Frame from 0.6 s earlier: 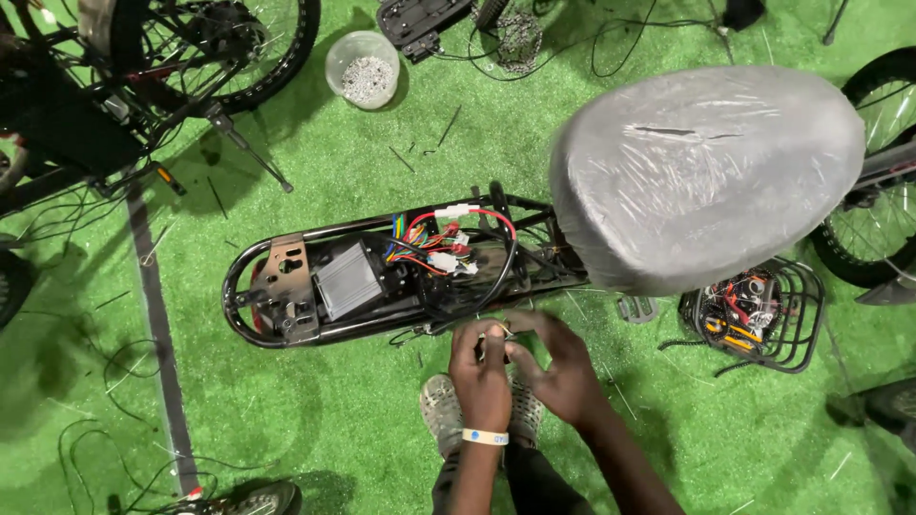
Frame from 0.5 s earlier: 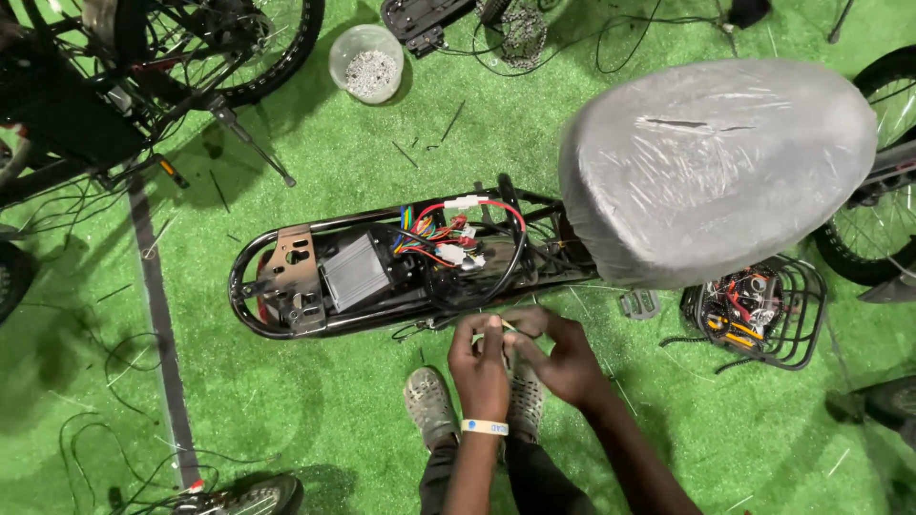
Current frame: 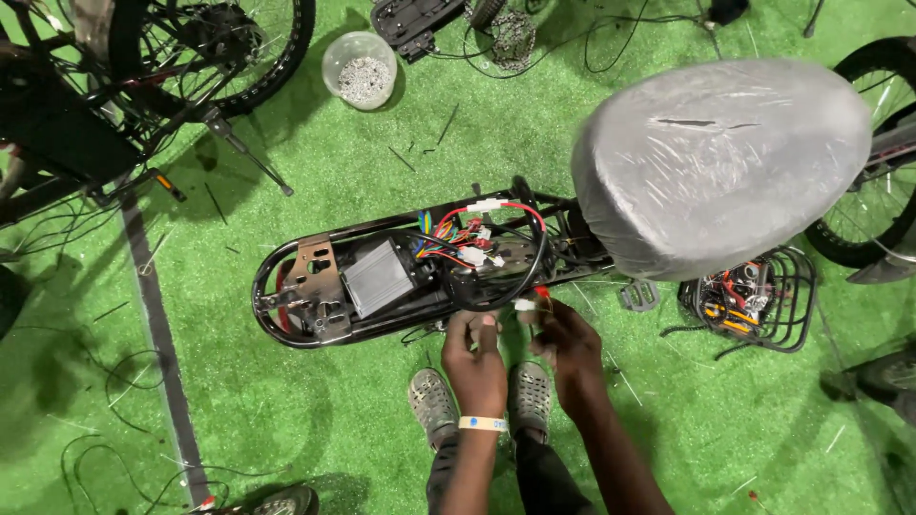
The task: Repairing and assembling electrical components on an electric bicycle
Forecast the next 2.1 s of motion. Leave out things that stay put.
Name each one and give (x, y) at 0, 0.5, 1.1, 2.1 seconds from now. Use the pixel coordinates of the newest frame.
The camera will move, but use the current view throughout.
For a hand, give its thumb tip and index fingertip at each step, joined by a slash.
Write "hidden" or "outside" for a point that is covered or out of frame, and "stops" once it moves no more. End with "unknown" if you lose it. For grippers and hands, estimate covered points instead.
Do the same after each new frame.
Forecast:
thin cable with red and white connectors: (527, 305) (522, 284) (504, 278) (534, 291)
left hand: (490, 325)/(489, 319) (475, 317)/(477, 310) (485, 290)/(481, 294) (464, 306)/(467, 296)
right hand: (547, 324)/(537, 301) (532, 304)/(527, 298) (531, 282)/(525, 273) (527, 308)/(532, 288)

